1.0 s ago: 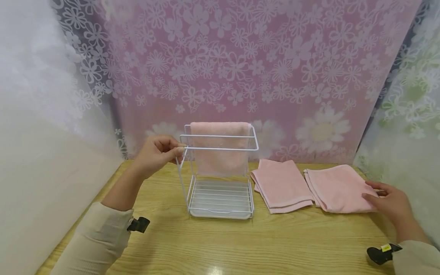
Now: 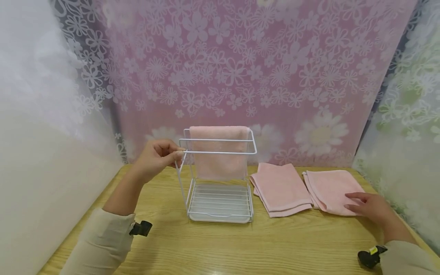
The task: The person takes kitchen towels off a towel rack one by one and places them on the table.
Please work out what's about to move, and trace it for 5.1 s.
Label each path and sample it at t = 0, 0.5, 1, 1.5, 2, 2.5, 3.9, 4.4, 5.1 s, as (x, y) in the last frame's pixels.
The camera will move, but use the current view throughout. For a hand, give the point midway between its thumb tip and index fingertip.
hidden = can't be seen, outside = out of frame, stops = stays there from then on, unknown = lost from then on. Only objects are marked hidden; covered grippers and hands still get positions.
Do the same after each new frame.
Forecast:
right hand: (349, 199) (346, 195) (344, 190) (331, 179) (312, 167) (300, 163) (264, 134) (253, 127) (240, 125)

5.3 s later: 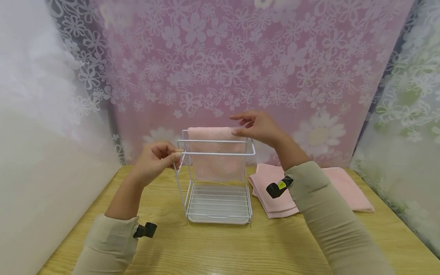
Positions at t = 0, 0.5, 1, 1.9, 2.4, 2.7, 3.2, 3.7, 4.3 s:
right hand: (235, 126) (227, 127) (225, 132) (226, 128) (227, 126) (228, 126) (229, 127) (230, 129) (230, 132)

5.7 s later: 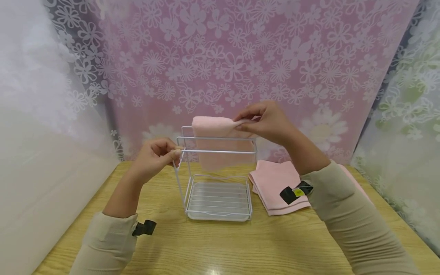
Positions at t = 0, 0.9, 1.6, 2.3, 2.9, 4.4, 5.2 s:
pink kitchen towel: (224, 142) (225, 140) (226, 137) (233, 139) (244, 140) (289, 147) (308, 166)
right hand: (240, 125) (244, 129) (248, 136) (260, 146) (277, 147) (319, 139) (326, 142)

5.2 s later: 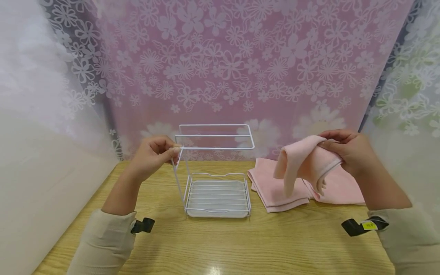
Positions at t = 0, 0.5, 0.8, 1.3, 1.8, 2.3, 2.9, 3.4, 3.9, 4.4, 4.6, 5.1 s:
pink kitchen towel: (306, 163) (303, 177) (301, 182) (296, 197) (301, 210) (312, 217) (320, 222) (334, 230) (337, 232) stops
right hand: (323, 139) (318, 153) (315, 160) (312, 174) (322, 190) (338, 205) (350, 218) (363, 224) (365, 224) (364, 221) (362, 217) (354, 208)

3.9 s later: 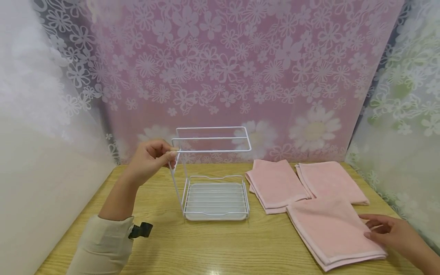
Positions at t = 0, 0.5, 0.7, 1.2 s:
right hand: (363, 223) (361, 220) (360, 216) (351, 208)

